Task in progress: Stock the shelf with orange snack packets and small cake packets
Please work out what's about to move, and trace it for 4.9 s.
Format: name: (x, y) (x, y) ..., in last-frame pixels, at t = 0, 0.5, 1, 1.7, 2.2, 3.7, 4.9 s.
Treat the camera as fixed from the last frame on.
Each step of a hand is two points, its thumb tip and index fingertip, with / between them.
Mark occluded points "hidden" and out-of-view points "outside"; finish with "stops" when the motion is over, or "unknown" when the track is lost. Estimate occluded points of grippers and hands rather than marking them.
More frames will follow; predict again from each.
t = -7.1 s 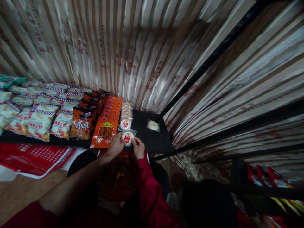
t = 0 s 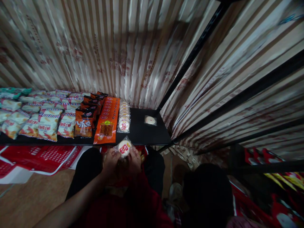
small round white cake packet with red label: (124, 148) (125, 145) (126, 139) (125, 132) (125, 130) (125, 130) (123, 126)
right hand: (131, 148)/(130, 147) (128, 147)/(130, 142) (129, 140)/(131, 137) (128, 133)/(129, 131) (129, 131)/(129, 129) (130, 129)/(130, 128) (132, 116)/(129, 114)

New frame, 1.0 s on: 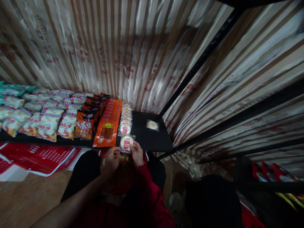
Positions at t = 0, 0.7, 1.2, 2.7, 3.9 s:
small round white cake packet with red label: (127, 144) (125, 136) (126, 134) (126, 134) (124, 130)
left hand: (118, 153)/(120, 151) (123, 148)/(126, 142) (124, 148)/(128, 142) (125, 147)/(127, 141) (127, 136)/(129, 128)
right hand: (130, 145)/(131, 142) (129, 137)/(130, 135) (130, 135)/(130, 133) (131, 134)/(131, 132) (134, 120)/(131, 118)

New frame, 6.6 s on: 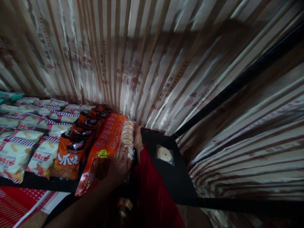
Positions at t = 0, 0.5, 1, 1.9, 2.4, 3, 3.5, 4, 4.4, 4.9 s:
left hand: (128, 159)/(128, 148) (128, 160)/(127, 147) (128, 159)/(127, 147) (102, 159)/(104, 148) (105, 160)/(106, 149) unknown
right hand: (141, 126)/(132, 123) (146, 133)/(140, 128) (141, 149)/(136, 142) (94, 181)/(98, 163) unknown

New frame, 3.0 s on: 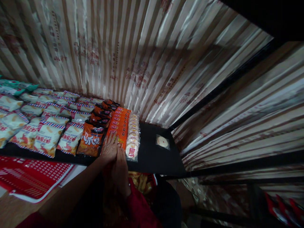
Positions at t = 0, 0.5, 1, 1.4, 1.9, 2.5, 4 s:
right hand: (117, 162)/(118, 148) (117, 162)/(118, 147) (118, 161)/(118, 149) (118, 159)/(119, 148) (118, 159)/(120, 148) (120, 160)/(120, 148) (133, 172)/(128, 162)

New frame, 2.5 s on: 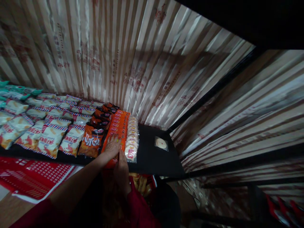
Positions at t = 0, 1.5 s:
right hand: (119, 161)/(119, 149) (132, 172)/(127, 162)

